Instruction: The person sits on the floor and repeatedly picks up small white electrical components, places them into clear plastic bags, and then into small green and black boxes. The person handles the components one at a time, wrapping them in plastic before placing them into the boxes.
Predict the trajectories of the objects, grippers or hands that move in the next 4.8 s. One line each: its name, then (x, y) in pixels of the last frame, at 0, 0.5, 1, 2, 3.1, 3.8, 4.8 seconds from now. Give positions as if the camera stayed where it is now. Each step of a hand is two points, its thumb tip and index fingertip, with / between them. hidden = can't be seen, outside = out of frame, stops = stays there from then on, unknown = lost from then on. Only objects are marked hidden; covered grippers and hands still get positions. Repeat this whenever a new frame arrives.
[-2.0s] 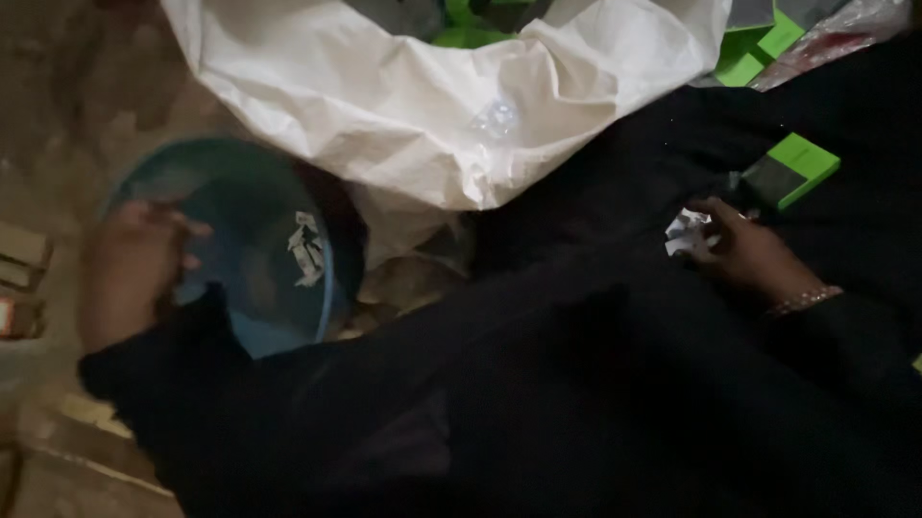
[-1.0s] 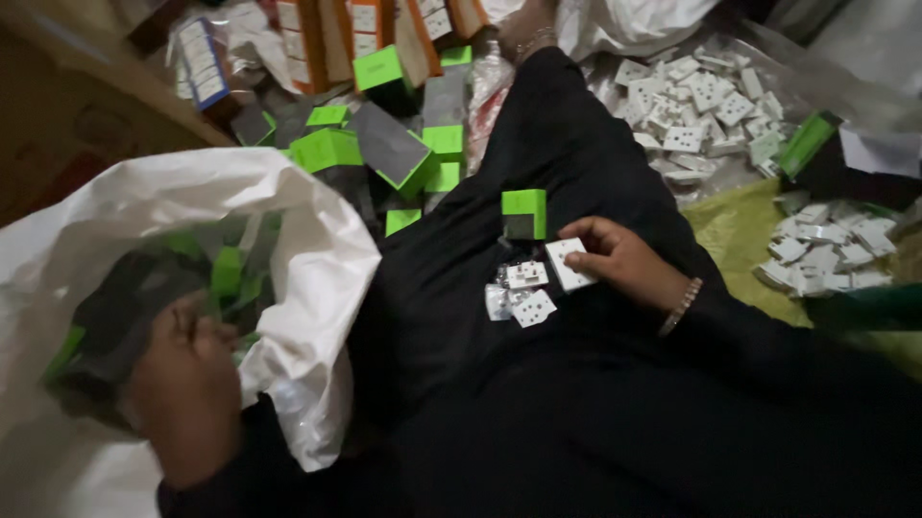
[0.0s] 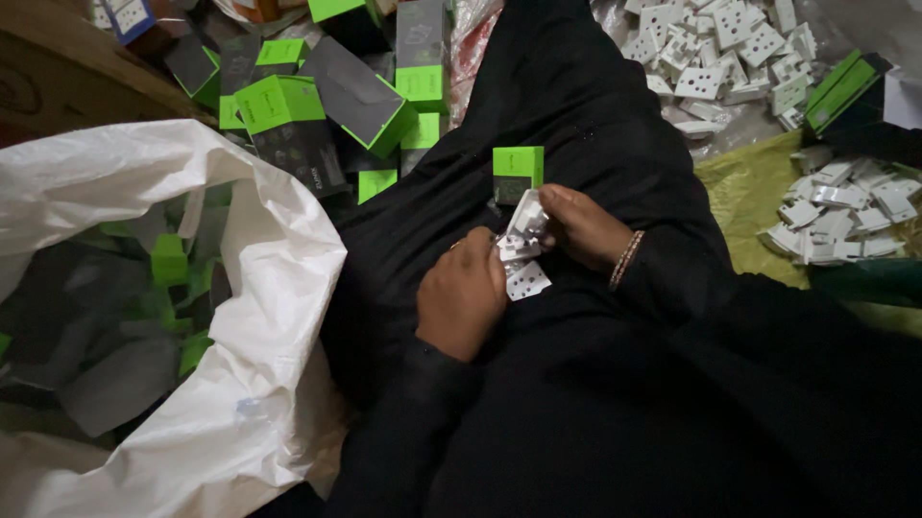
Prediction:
white socket plate: (529, 219) (535, 241) (538, 237) (534, 231) (534, 241) (523, 246) (509, 254)
clear plastic wrapper: (529, 219) (535, 241) (538, 237) (532, 232) (531, 244) (522, 247) (511, 258)
left hand: (495, 252)/(489, 243) (554, 275)/(499, 252) (545, 272)/(494, 260) (539, 246)/(541, 270) (551, 266)/(517, 270) (545, 258)/(512, 249) (515, 258)/(507, 269)
right hand: (541, 188)/(524, 208) (527, 208)/(529, 225) (531, 210)/(533, 216) (540, 205)/(532, 210) (521, 198)/(519, 226) (520, 221)/(509, 242) (500, 226)/(493, 263)

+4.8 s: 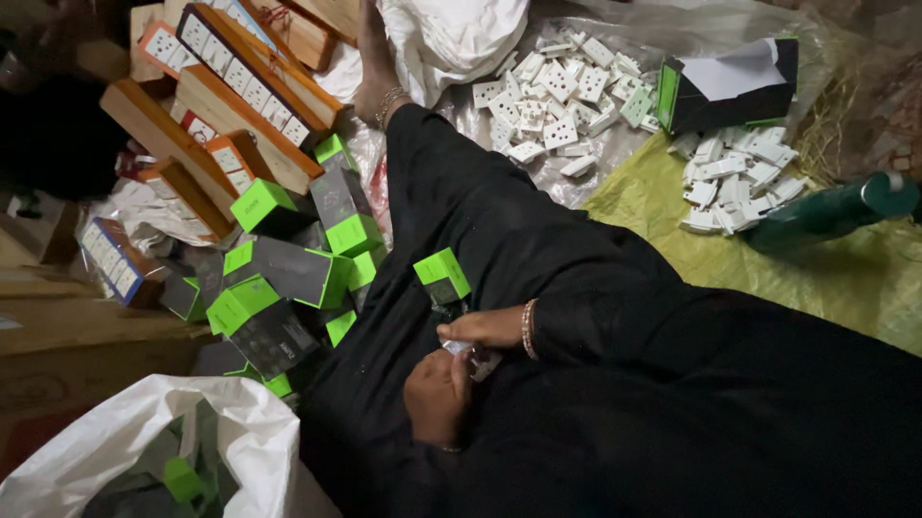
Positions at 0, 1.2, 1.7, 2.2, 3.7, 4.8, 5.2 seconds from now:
white socket plate: (460, 348) (470, 328) (472, 335) (479, 303) (467, 327) (461, 317) (466, 331)
clear plastic wrapper: (462, 351) (470, 331) (477, 339) (493, 345) (484, 357) (482, 349) (479, 362)
left hand: (461, 352)/(461, 363) (466, 350)/(468, 357) (481, 345)/(464, 352) (509, 364)/(483, 369) (441, 336)/(437, 330) (446, 339)/(431, 333) (437, 343)/(436, 336)
right hand: (443, 328)/(456, 359) (448, 298)/(466, 341) (460, 313)/(467, 343) (464, 265)/(462, 306) (480, 343)/(456, 318) (477, 326)/(460, 318) (476, 344)/(460, 332)

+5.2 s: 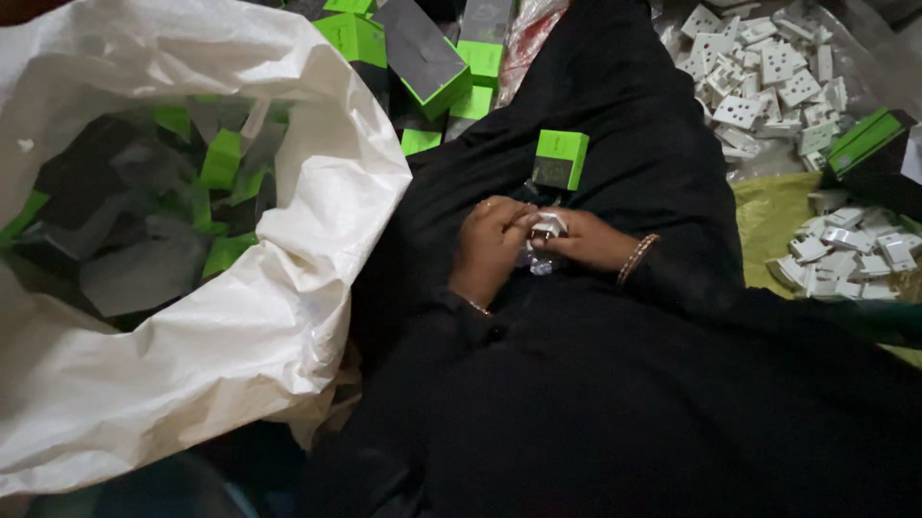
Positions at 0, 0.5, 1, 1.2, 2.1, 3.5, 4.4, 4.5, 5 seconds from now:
white socket plate: hidden hidden hidden hidden hidden (540, 235) (529, 255) (533, 245) (551, 220)
clear plastic wrapper: (539, 260) (552, 270) (544, 269) (544, 266) (540, 254) (591, 244) (607, 249) (607, 248) (567, 107)
clear plastic wrapper: hidden hidden hidden hidden hidden (540, 235) (529, 255) (533, 245) (551, 220)
left hand: (531, 216)/(530, 210) (543, 231)/(538, 221) (539, 220)/(528, 223) (533, 221)/(525, 222) (535, 217)/(537, 214) (544, 158)/(532, 146) (526, 266)/(512, 235) (534, 253)/(517, 230) (562, 225)/(541, 212)
right hand: (536, 245)/(524, 226) (545, 256)/(530, 251) (554, 258)/(529, 237) (552, 254)/(532, 222) (552, 262)/(539, 232) (570, 190)/(567, 185) (579, 184)/(564, 179) (584, 180)/(567, 173) (575, 129)/(587, 84)

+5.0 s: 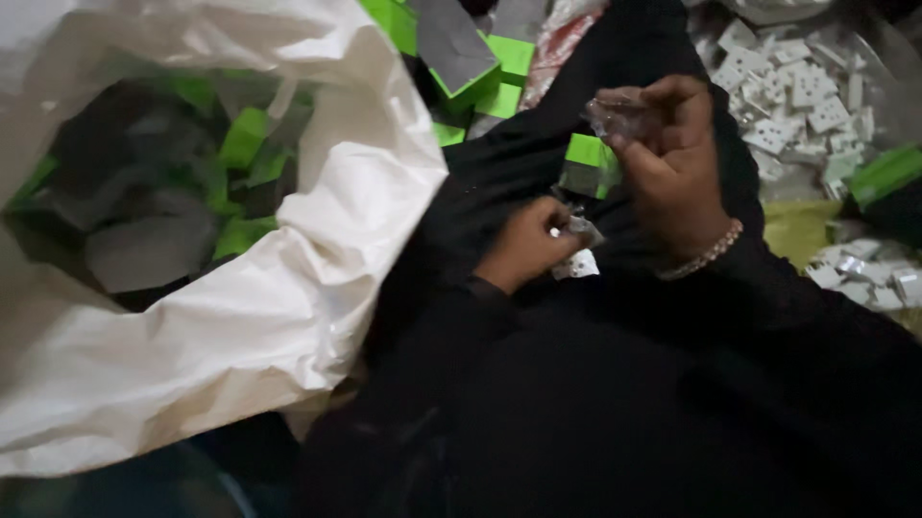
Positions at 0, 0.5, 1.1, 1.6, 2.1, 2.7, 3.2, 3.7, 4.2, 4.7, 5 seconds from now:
white socket plate: (579, 232) (575, 219) (568, 203) (602, 224) (594, 237) (607, 231) (596, 225) (596, 240) (588, 242) (580, 230) (586, 239)
clear plastic wrapper: (617, 118) (223, 205) hidden hidden hidden hidden hidden hidden hidden hidden hidden
clear plastic wrapper: (579, 232) (575, 219) (568, 203) (602, 224) (594, 237) (607, 231) (596, 225) (591, 241) (585, 243) (577, 231) (586, 240)
left hand: (589, 237)/(567, 222) (505, 134)/(490, 129) (583, 225)/(558, 182) (565, 237)/(570, 221) (598, 269)/(554, 238) (599, 262)/(574, 253) (595, 241)/(583, 267) (606, 267)/(562, 236) (599, 266)/(557, 251) (590, 254)/(571, 246) (595, 258)/(565, 244)
right hand: (622, 141)/(642, 96) (247, 259)/(180, 233) (604, 143)/(590, 119) (617, 191)/(593, 196) (602, 204)/(590, 213) (618, 196)/(581, 213) (618, 200)/(599, 205) (602, 190)/(581, 223) (589, 198)/(581, 227) (582, 208)/(561, 208) (587, 208)/(568, 235)

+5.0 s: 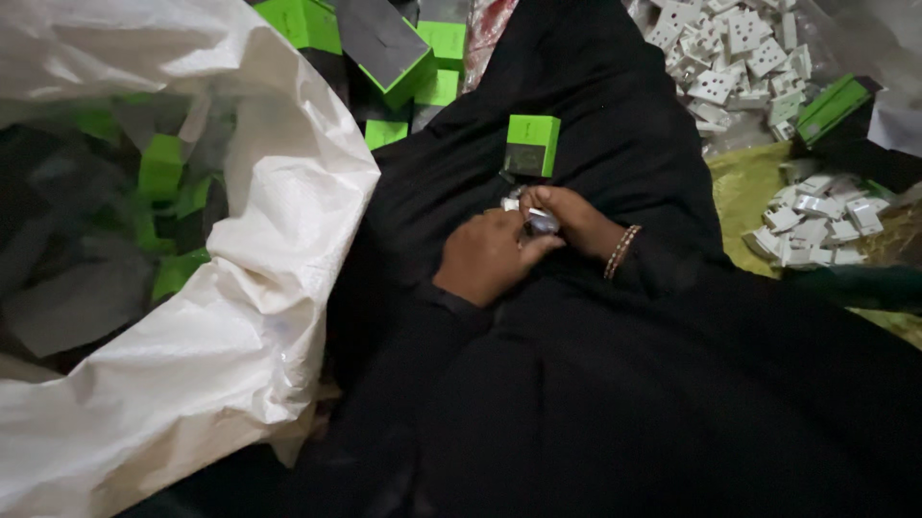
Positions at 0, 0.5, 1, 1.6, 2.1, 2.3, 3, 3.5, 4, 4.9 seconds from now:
white socket plate: (542, 220) (536, 221) (548, 203) (545, 191) (544, 190) (538, 194) (537, 185) (530, 207) (527, 204) (497, 204)
clear plastic wrapper: (542, 222) (539, 225) (550, 245) (528, 218) (537, 242) (537, 232) (527, 215) (536, 216) (527, 229) (538, 240)
left hand: (553, 239)/(522, 228) (550, 243)/(529, 238) (558, 274)/(527, 264) (531, 235)/(511, 241) (551, 273)/(534, 266) (544, 257)/(533, 249) (540, 242)/(515, 225) (515, 229)/(510, 224) (507, 236)/(504, 225) (490, 210)/(479, 206)
right hand: (540, 188)/(525, 218) (541, 201)/(518, 228) (558, 158)/(532, 206) (554, 160)/(536, 151) (529, 193)/(533, 181) (531, 189)/(525, 169) (542, 184)/(546, 172) (528, 201)/(516, 205) (535, 200)/(518, 202) (530, 207)/(518, 202)

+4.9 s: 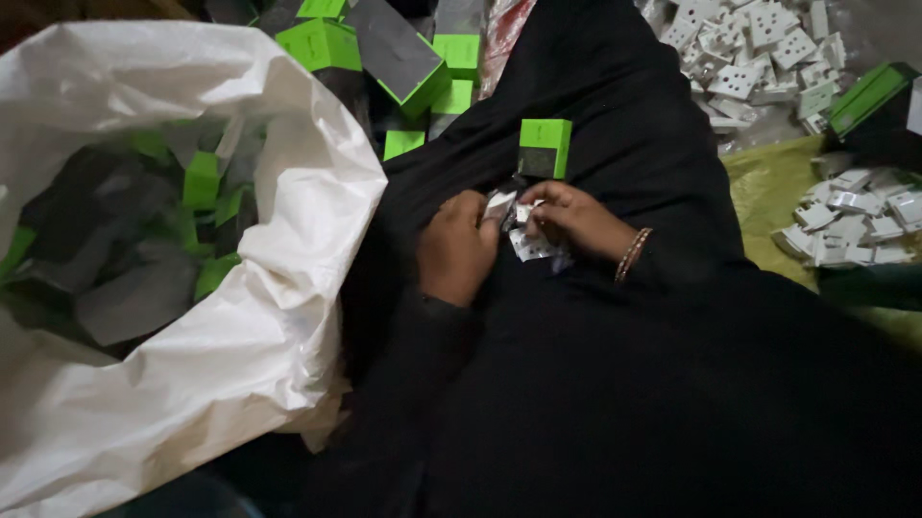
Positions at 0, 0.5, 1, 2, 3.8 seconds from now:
white socket plate: (498, 207) (519, 216) (551, 231) outside hidden
clear plastic wrapper: (545, 242) hidden hidden (493, 189) hidden
thin metal blade: hidden (555, 142) (392, 296) outside hidden
left hand: (492, 213)/(481, 209) (544, 161)/(528, 157) (547, 244)/(532, 223) outside (546, 199)/(548, 194)
right hand: (536, 210)/(524, 206) (519, 230)/(522, 244) (533, 219)/(526, 220) (511, 185)/(489, 159) (659, 146)/(651, 108)

